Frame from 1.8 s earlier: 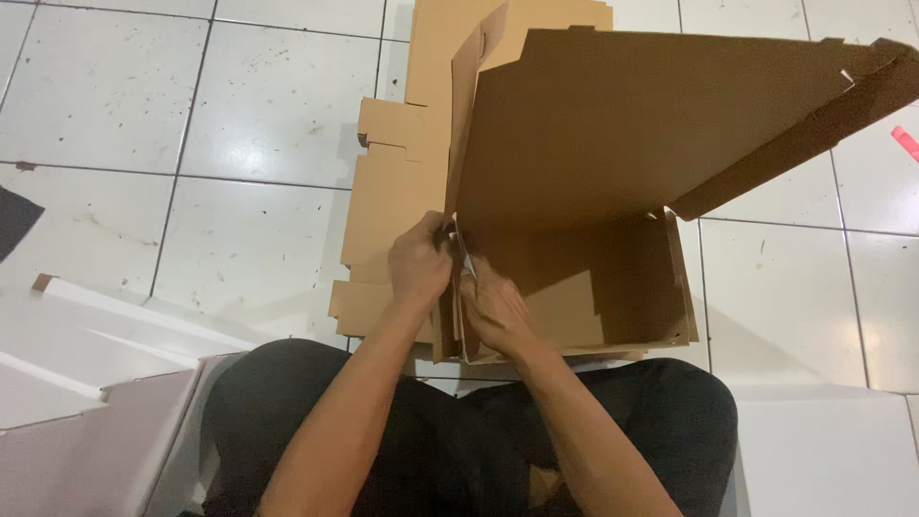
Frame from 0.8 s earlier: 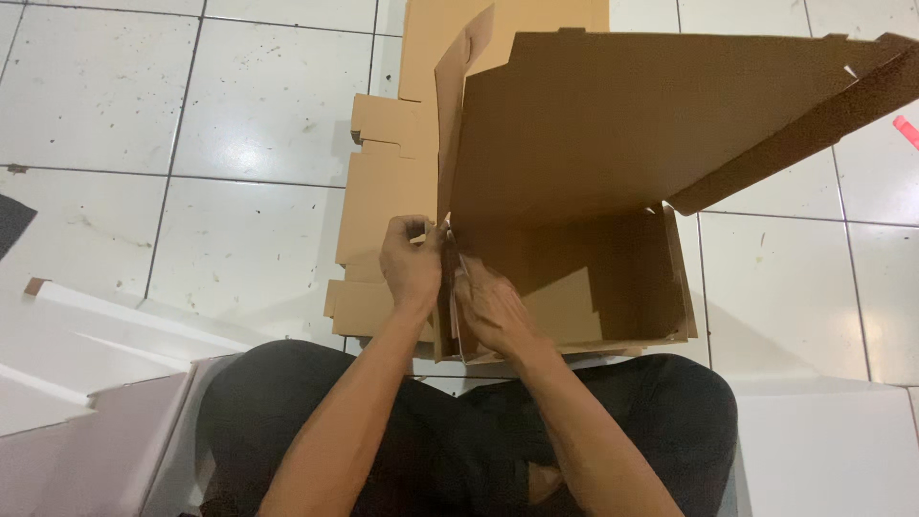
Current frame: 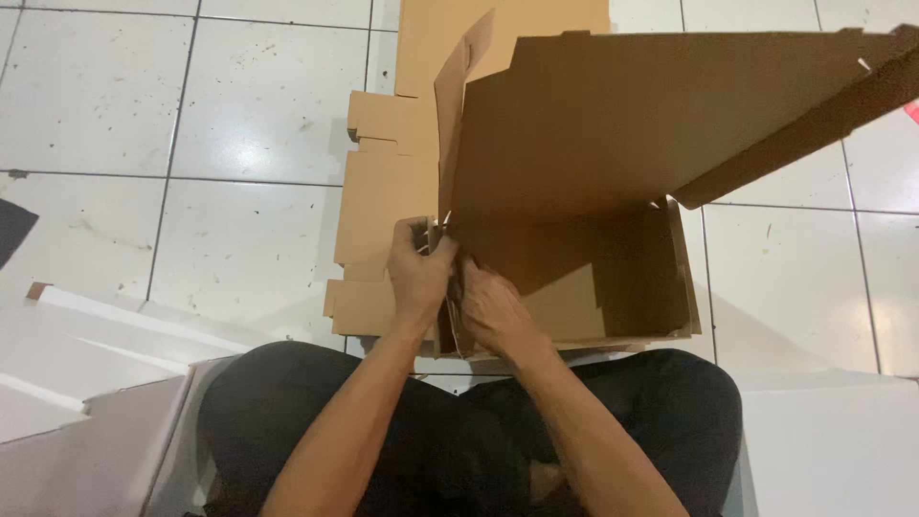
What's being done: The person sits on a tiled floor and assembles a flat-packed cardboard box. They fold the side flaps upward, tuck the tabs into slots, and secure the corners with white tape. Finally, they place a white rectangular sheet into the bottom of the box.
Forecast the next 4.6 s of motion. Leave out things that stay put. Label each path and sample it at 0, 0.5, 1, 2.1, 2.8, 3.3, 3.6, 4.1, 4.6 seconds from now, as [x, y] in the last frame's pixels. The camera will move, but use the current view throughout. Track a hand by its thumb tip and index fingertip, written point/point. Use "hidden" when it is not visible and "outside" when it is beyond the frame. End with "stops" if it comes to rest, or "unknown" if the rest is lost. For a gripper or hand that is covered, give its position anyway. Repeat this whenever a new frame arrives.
white and brown cardboard box: [574, 213] [582, 217] [583, 214] [584, 217] [583, 216] [585, 215] [592, 222] [590, 224] [599, 214]
left hand: [451, 235]/[436, 228] [448, 238]/[426, 213] [445, 233]/[440, 213] [449, 224]/[455, 208] [458, 237]/[466, 212] [463, 230]/[453, 219] [451, 257]/[459, 251] [465, 298]/[459, 274] [467, 295]/[461, 245]
right hand: [461, 290]/[459, 272] [462, 304]/[452, 250] [471, 274]/[469, 266] [461, 244]/[474, 248] [469, 259]/[471, 250] [459, 318]/[465, 305] [469, 325]/[478, 334] [467, 311]/[473, 325] [487, 299]/[482, 290]

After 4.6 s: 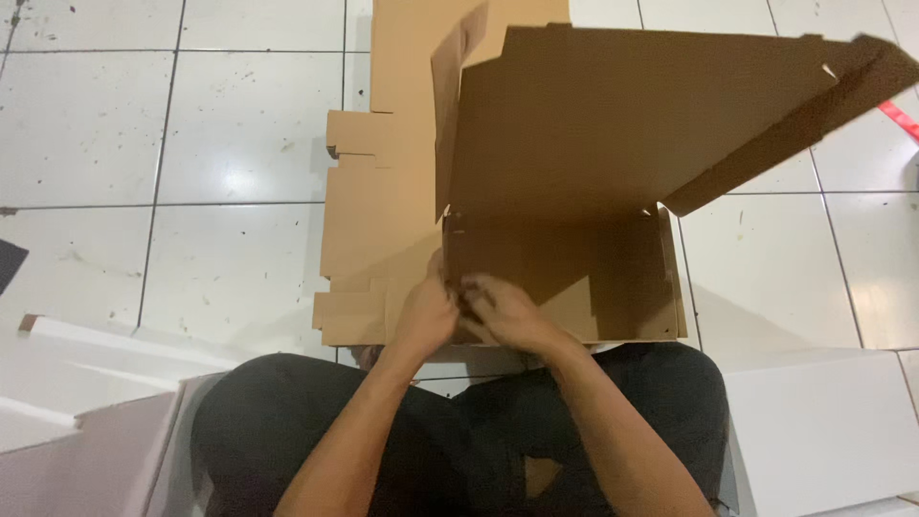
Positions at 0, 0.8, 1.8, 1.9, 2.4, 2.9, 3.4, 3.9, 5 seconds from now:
white and brown cardboard box: [567, 208] [571, 206] [575, 209] [569, 214] [538, 199] [539, 204] [539, 197] [536, 200] [550, 206]
left hand: [448, 296]/[440, 248] [462, 291]/[447, 236] [489, 255]/[459, 220] [489, 258]/[456, 216] [454, 227]/[425, 190] [448, 228]/[431, 193] [442, 217]/[437, 179] [439, 240]/[420, 202] [447, 184]/[405, 136]
right hand: [466, 297]/[463, 290] [467, 260]/[476, 262] [636, 236]/[633, 220] [633, 240]/[635, 220] [613, 235]/[625, 194] [629, 223]/[627, 223] [629, 222]/[620, 198] [607, 233]/[606, 209] [700, 194]/[702, 171]

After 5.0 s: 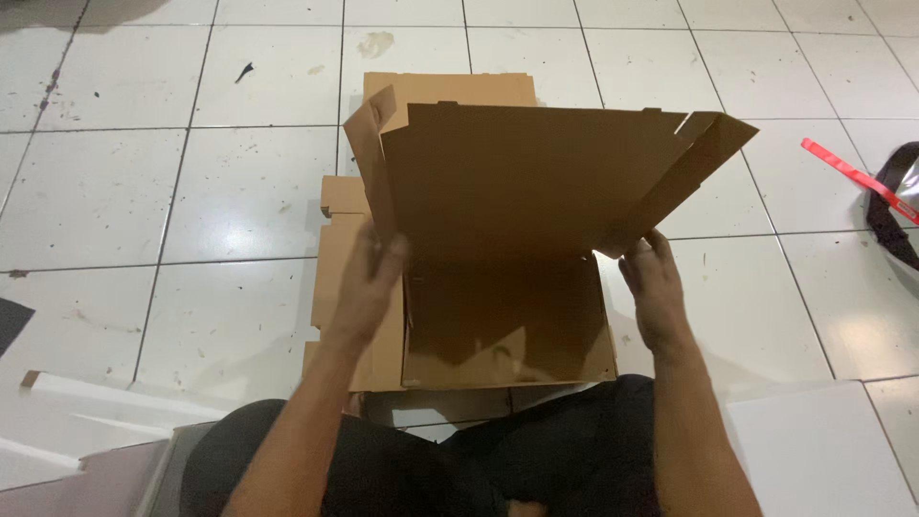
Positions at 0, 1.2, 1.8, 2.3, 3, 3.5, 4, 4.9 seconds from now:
white and brown cardboard box: [510, 251] [508, 252] [506, 254] [506, 270] [518, 333] [510, 348] [511, 351] [497, 306]
left hand: [415, 236]/[383, 197] [389, 237]/[397, 215] [389, 252]/[395, 227] [394, 255]/[379, 168] [407, 323]/[412, 274] [397, 315]/[408, 285] [439, 349]/[411, 302] [452, 381]/[437, 299]
right hand: [640, 238]/[644, 218] [610, 247]/[613, 252] [606, 255]/[610, 256] [614, 253]/[612, 260] [626, 308]/[610, 271] [628, 317]/[610, 288] [606, 315]/[612, 301] [628, 365]/[615, 334]

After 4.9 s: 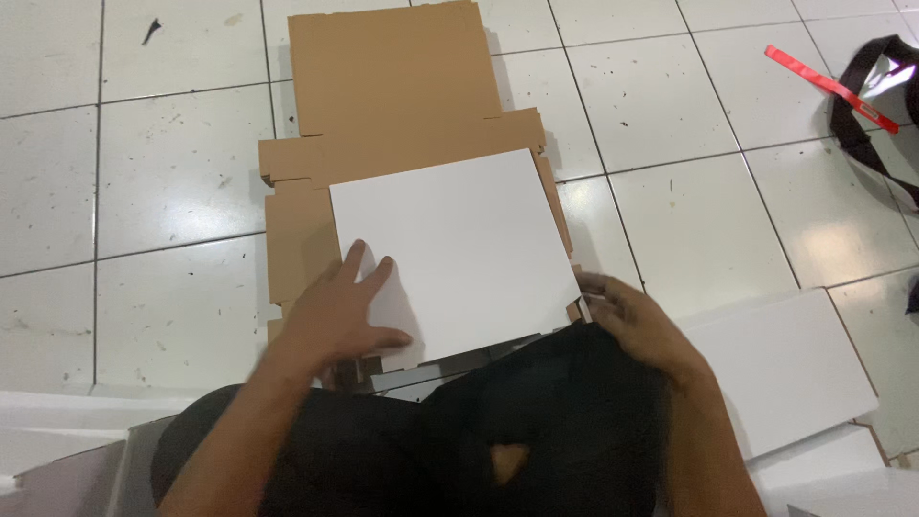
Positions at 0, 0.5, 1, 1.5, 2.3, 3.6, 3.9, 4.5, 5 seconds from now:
white and brown cardboard box: [451, 261] [455, 250] [451, 251] [453, 251] [449, 255] [451, 245] [451, 243] [450, 239] [446, 219]
left hand: [413, 344]/[388, 262] [428, 353]/[433, 282] [425, 354]/[432, 286] [440, 364]/[428, 293] [354, 354]/[372, 313] [366, 312]/[370, 277] [345, 312]/[355, 265] [335, 298]/[352, 260] [364, 299]/[358, 264]
right hand: [590, 304]/[576, 274] [584, 318]/[573, 289] [578, 297]/[579, 274] [557, 272]/[552, 241] [557, 298]/[553, 245] [576, 263]/[573, 241] [575, 264]/[558, 244] [536, 283]/[562, 250] [536, 264]/[562, 256]

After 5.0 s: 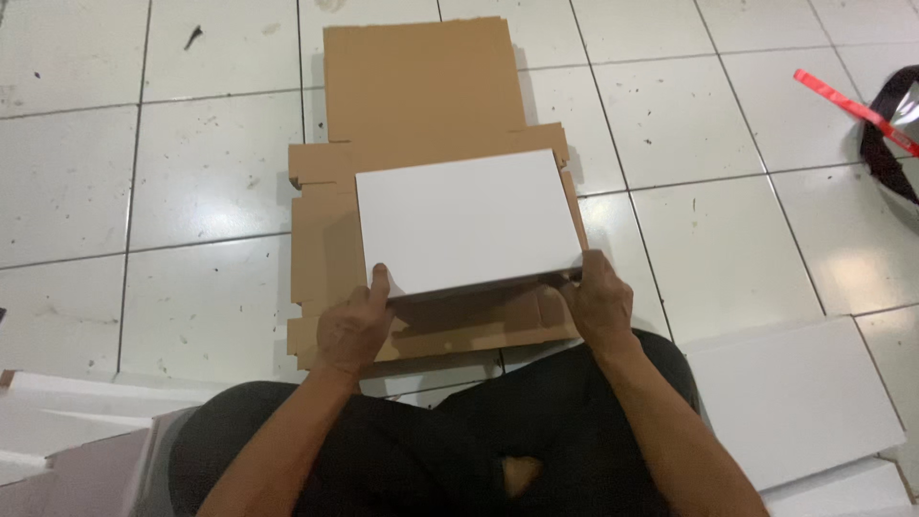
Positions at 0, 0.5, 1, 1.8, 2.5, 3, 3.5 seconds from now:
white and brown cardboard box: [468, 230] [467, 229] [469, 233] [466, 264] stops
left hand: [384, 304]/[381, 269] [379, 312]/[383, 270] [388, 310]/[383, 264] [396, 237]/[363, 237] [390, 240]/[374, 236] [415, 325]/[406, 251] [386, 298]/[406, 260]
right hand: [556, 278]/[582, 272] [566, 260]/[586, 248] [570, 249]/[578, 246] [543, 229]/[564, 220] [541, 259]/[550, 256] [526, 303]/[574, 238] [547, 308]/[574, 260]

